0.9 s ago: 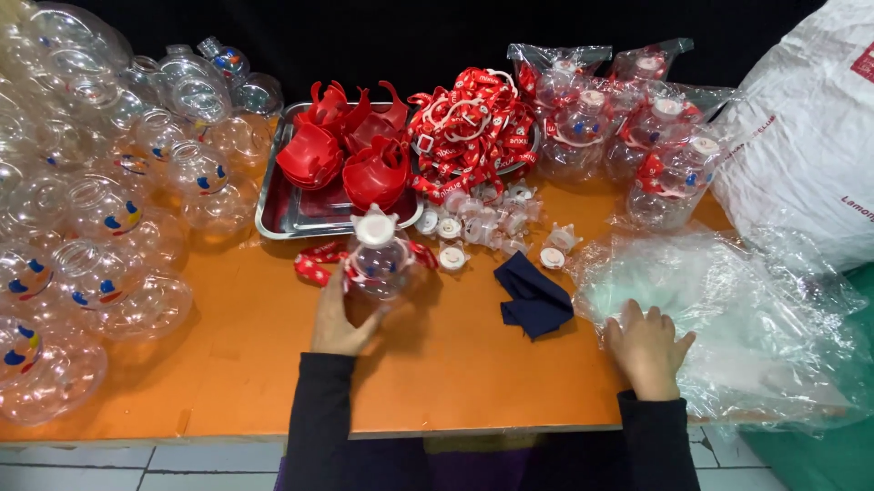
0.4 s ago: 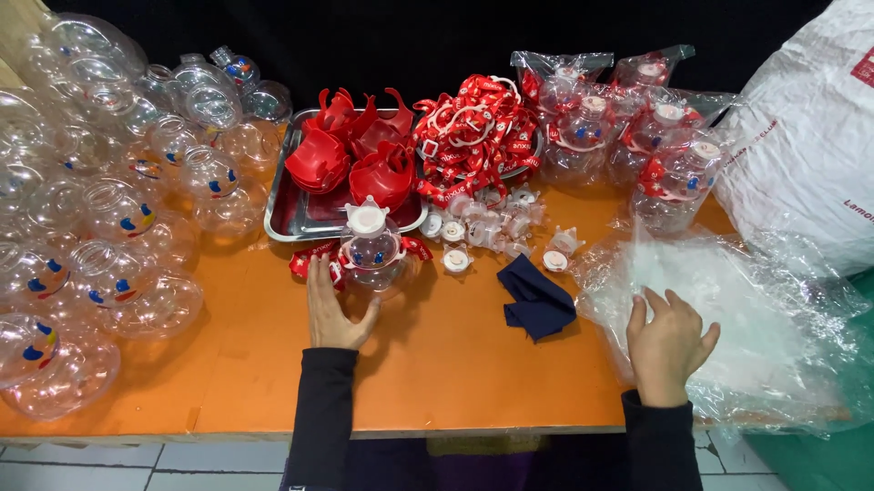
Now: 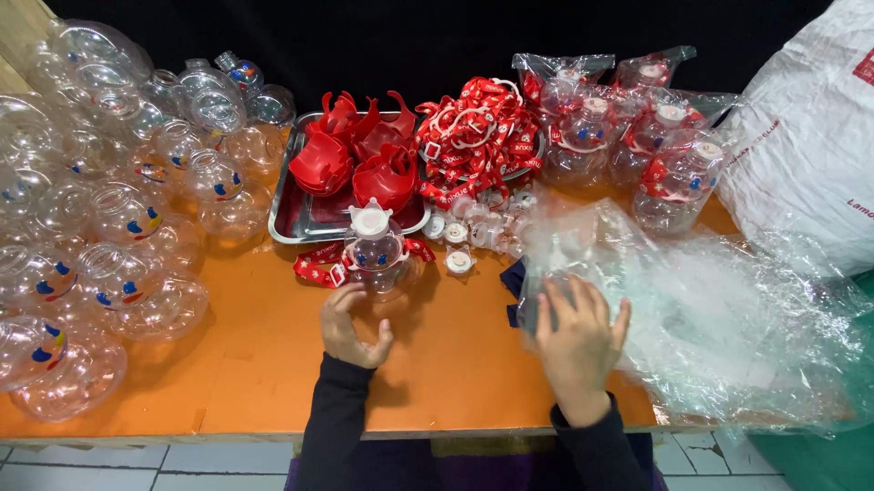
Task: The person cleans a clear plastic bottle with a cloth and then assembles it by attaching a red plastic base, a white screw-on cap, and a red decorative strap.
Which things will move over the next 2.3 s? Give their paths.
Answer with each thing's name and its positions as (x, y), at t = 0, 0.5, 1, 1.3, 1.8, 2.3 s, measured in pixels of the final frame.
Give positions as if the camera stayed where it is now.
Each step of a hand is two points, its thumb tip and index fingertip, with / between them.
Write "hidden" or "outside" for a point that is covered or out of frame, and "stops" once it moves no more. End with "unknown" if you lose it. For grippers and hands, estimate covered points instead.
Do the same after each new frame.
clear plastic bag: (594, 280) (568, 287) (499, 329) (468, 329) (467, 335) (458, 343)
clear plastic bag: hidden hidden (618, 278) (670, 289) (699, 310) hidden
left hand: (383, 319)/(363, 296) (485, 368)/(467, 323) (418, 337)/(416, 334) (381, 338)/(375, 343) (384, 342)/(380, 343) (365, 356)/(359, 345)
right hand: (541, 302)/(548, 284) (517, 314)/(523, 296) (581, 300)/(574, 280) (647, 305)/(647, 290) (515, 333)/(550, 295) (664, 287)/(682, 259)

